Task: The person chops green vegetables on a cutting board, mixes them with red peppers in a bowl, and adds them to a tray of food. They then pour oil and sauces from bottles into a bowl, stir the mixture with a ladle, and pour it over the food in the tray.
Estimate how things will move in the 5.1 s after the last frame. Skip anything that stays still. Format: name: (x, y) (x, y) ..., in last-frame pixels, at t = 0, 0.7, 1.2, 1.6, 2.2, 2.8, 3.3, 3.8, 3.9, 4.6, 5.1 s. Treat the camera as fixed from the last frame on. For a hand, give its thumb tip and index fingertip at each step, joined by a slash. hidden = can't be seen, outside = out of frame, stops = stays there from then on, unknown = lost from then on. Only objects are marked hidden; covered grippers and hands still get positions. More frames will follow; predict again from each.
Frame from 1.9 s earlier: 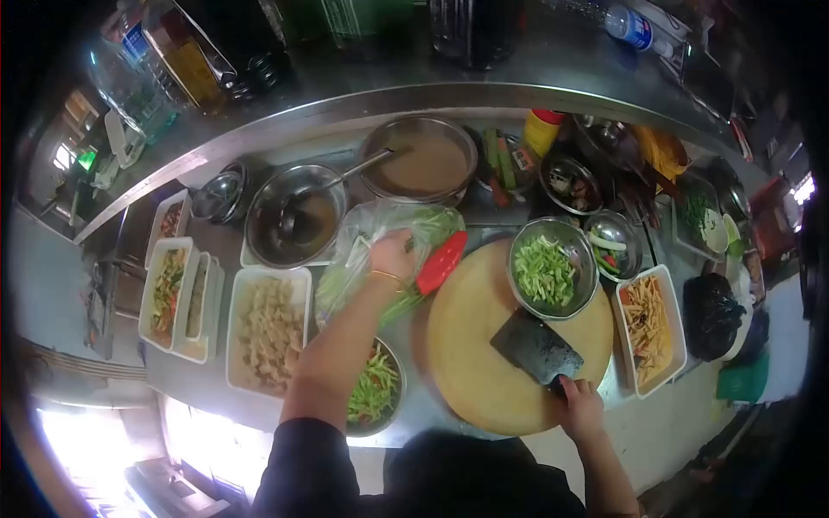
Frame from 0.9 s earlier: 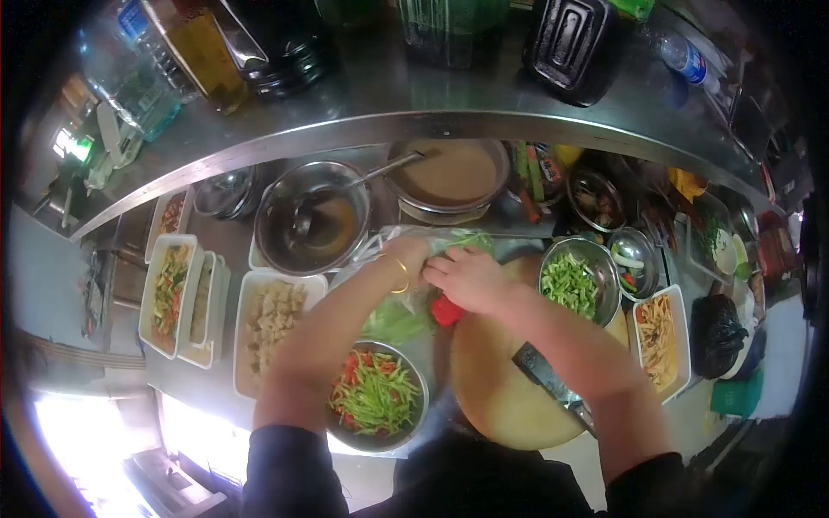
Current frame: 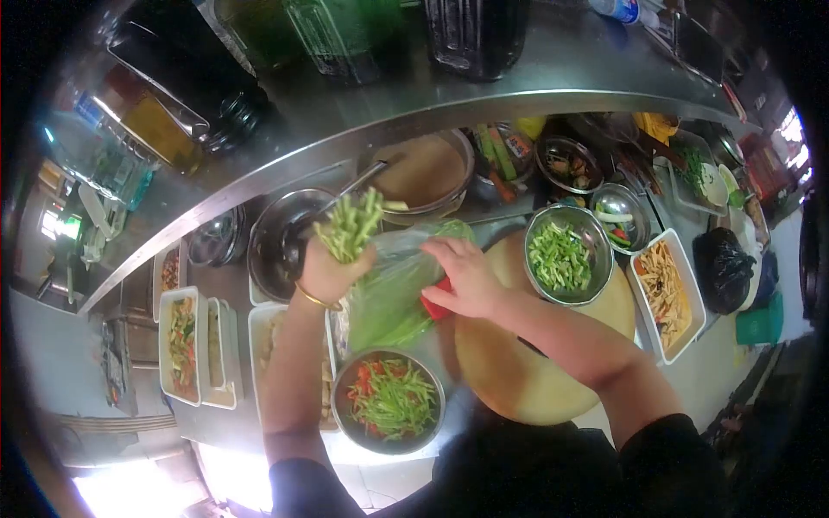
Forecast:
cleaver with dark blade: (531, 346) (591, 352) (674, 365) (652, 361) (656, 357) (633, 364) (623, 341) (627, 368) (621, 369) (623, 358) (603, 367)
bunch of green stalks: (347, 229) (558, 347) (538, 359) (544, 361) (537, 367) (537, 362) (535, 364) (543, 360) (543, 357) (553, 348) (549, 341)
left hand: (370, 254)/(364, 234) (540, 381)/(551, 348) (581, 359)/(571, 327) (587, 364)/(586, 314) (583, 359)/(577, 324) (568, 368)/(562, 335) (565, 362)/(558, 338) (558, 371)/(541, 338) (554, 371)/(541, 340) (555, 366)/(535, 327) (537, 377)/(523, 350)
right hand: (431, 285)/(427, 250) (593, 385)/(595, 362) (660, 408)/(660, 385) (635, 403)/(635, 378) (645, 408)/(650, 382) (627, 409)/(630, 395) (611, 367)/(613, 357) (621, 407)/(625, 395) (618, 406)/(623, 396) (620, 395)/(625, 383) (607, 398)/(611, 388)

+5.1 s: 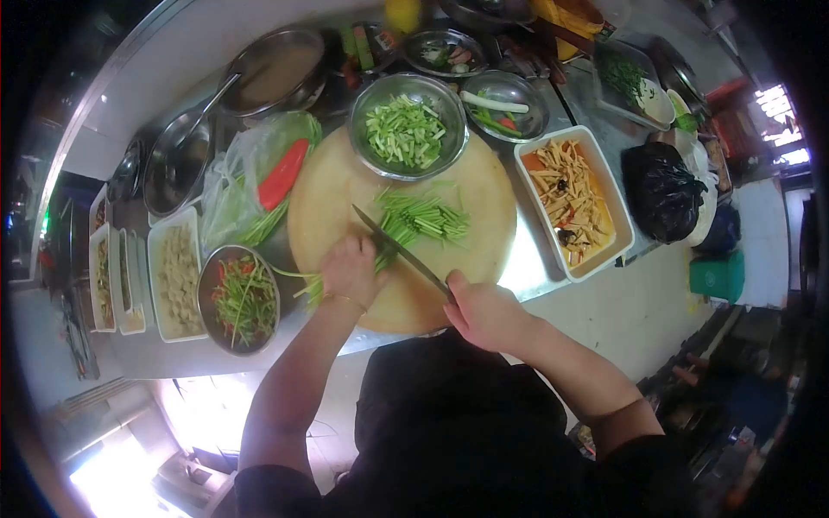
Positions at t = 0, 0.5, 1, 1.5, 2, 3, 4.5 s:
cleaver with dark blade: (402, 250) (419, 238) (389, 248) (388, 267) (370, 228) (377, 229) (366, 297)
bunch of green stalks: (395, 233) (402, 230) (404, 226) (401, 229) (412, 222) (414, 224) (403, 233)
left hand: (382, 275)/(362, 242) (390, 265)/(365, 225) (381, 279)/(363, 251) (377, 287)/(345, 253) (390, 285)/(363, 257) (389, 284)/(368, 257) (341, 311)/(340, 306)
right hand: (450, 305)/(458, 292) (467, 307)/(477, 290) (434, 298)/(441, 283) (444, 326)/(453, 310) (412, 278)/(420, 260) (425, 288)/(432, 271) (422, 347)/(429, 326)

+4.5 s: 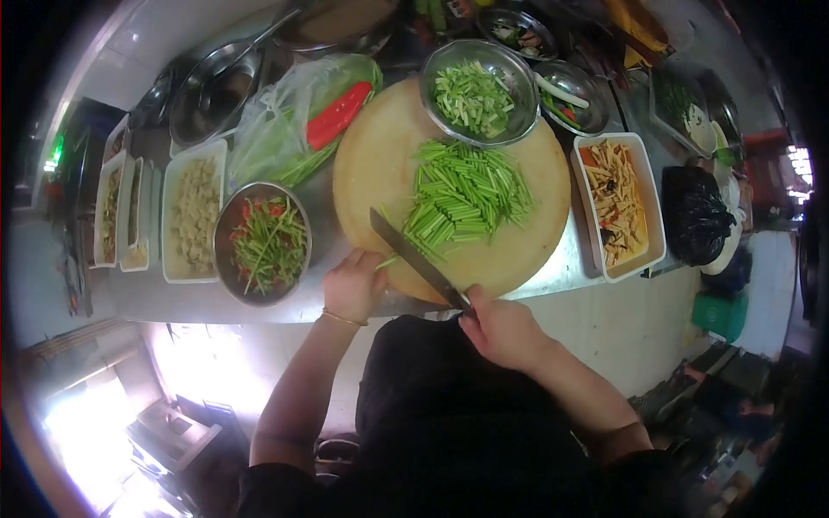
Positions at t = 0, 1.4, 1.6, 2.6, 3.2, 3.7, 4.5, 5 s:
cleaver with dark blade: (414, 258) (518, 215) (567, 238) (526, 234) (263, 251) (356, 215) (492, 235) (427, 260)
bunch of green stalks: (466, 197) (467, 175) (477, 178) (497, 188) (255, 233) (267, 239) stops
single long green stalk: hidden (265, 257) (265, 257) (265, 257) (253, 268) (243, 278) (396, 234) (380, 250)
left hand: (380, 270)/(380, 264) (507, 253)/(496, 175) (523, 245)/(515, 179) (533, 240)/(535, 203) (269, 235)/(248, 219) (235, 291)/(235, 289) (360, 258)/(356, 253) (362, 261)/(362, 253)
right hand: (466, 320)/(476, 299) (532, 292)/(545, 277) (563, 298)/(562, 290) (509, 322)/(515, 307) (301, 308)/(304, 292) (412, 302)/(410, 273) (512, 330)/(518, 302) (466, 348)/(475, 314)

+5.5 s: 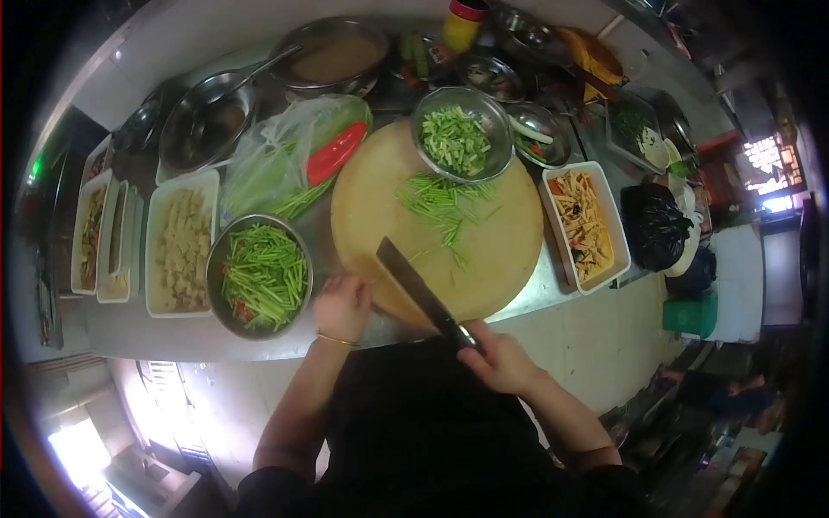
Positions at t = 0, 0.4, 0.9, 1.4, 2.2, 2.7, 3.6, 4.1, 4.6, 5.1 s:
cleaver with dark blade: (414, 285) (523, 224) (465, 254) (500, 279) (335, 239) (289, 227) (453, 224) stops
bunch of green stalks: (264, 273) (264, 273) (264, 273) (264, 273) (264, 273) (264, 273) (263, 271) (281, 309) (283, 300) (293, 269)
steel bowl of green stalks and red pepper strips: (259, 276) (259, 276) (259, 276) (259, 276) (259, 276) (259, 276) (260, 273) (292, 300) (304, 274) (304, 274)
left hand: (366, 288)/(362, 285) (446, 212)/(428, 173) (432, 272)/(433, 243) (466, 294)/(467, 237) (313, 232)/(288, 203) (237, 273)/(230, 261) (277, 323)/(270, 307) (304, 358)/(287, 337) (253, 350)/(226, 323) (243, 257)/(265, 258)
right hand: (462, 353)/(465, 325) (552, 285)/(557, 261) (516, 312)/(515, 286) (506, 337)/(506, 327) (350, 318)/(343, 297) (331, 301)/(329, 286) (374, 326)/(370, 321) (313, 352)/(287, 348) (289, 290)/(274, 262) (265, 260)/(286, 231)

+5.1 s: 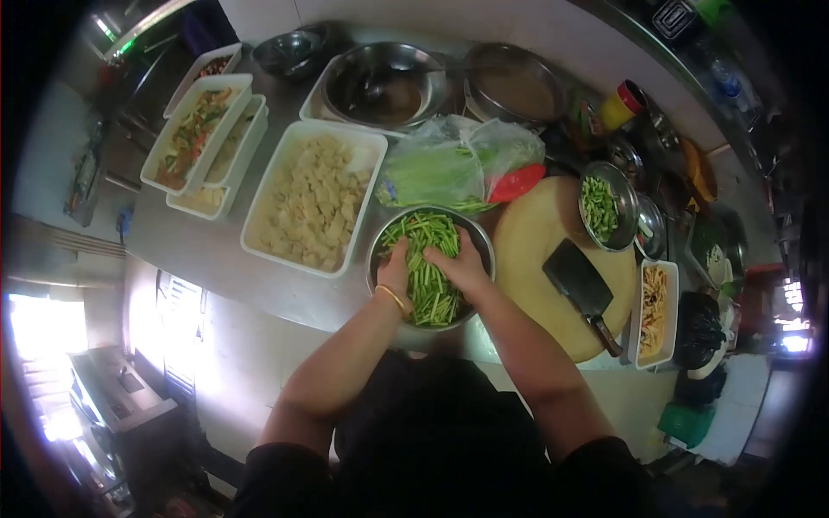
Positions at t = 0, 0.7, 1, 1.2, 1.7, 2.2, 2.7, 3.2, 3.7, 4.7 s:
bunch of green stalks: (430, 265) (437, 239) (441, 263) (440, 269) (442, 253) (433, 270) (441, 251) (442, 241) (440, 257) (443, 255)
left hand: (403, 237)/(413, 245) (438, 240)/(453, 238) (440, 218)/(442, 213) (452, 223)/(447, 219) (423, 246)/(437, 225) (426, 241)/(412, 237) (429, 256)/(423, 233) (465, 277)/(482, 245) (449, 233)/(438, 212) (429, 253)/(439, 236)
right hand: (427, 250)/(445, 229) (444, 266)/(475, 235) (441, 265)/(478, 238) (446, 263)/(471, 237) (443, 283)/(458, 243) (450, 252)/(467, 247) (441, 273)/(472, 237) (442, 280)/(481, 239) (440, 256)/(469, 235) (461, 261)/(463, 226)

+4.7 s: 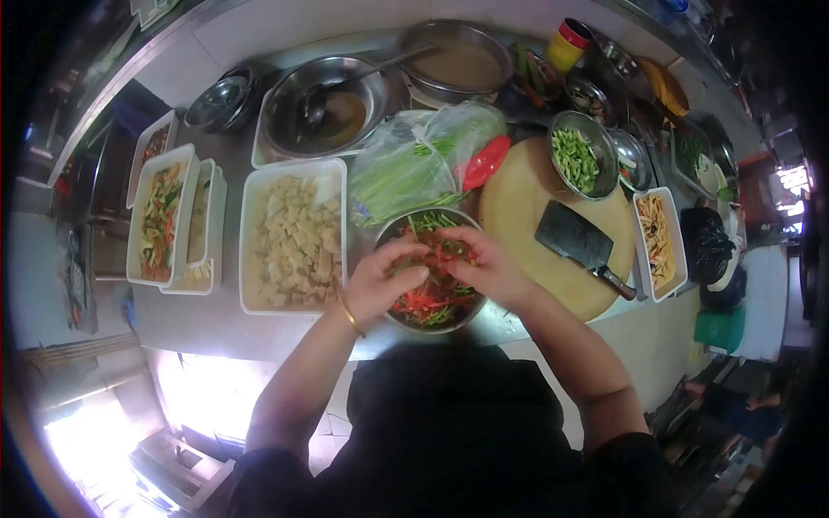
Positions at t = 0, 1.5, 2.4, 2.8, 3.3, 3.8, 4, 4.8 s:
bunch of green stalks: (433, 262) (442, 272) (423, 280) (391, 331) (386, 346) (343, 402) (342, 421) (363, 392)
steel bowl of green stalks and red pepper strips: (431, 269) (431, 269) (430, 268) (397, 337) (386, 348) (338, 404) (338, 422) (363, 390)
left hand: (418, 271)/(423, 250) (426, 266)/(438, 227) (404, 319)/(389, 284) (370, 385)/(356, 348) (366, 397)/(348, 363) (333, 432)/(317, 409) (341, 454)/(324, 440) (365, 446)/(343, 424)
right hand: (451, 267)/(442, 231) (459, 278)/(447, 241) (388, 245)/(375, 238) (397, 232)/(396, 219) (390, 268)/(379, 258) (421, 267)/(421, 241) (415, 260)/(413, 239) (420, 327)/(404, 315)

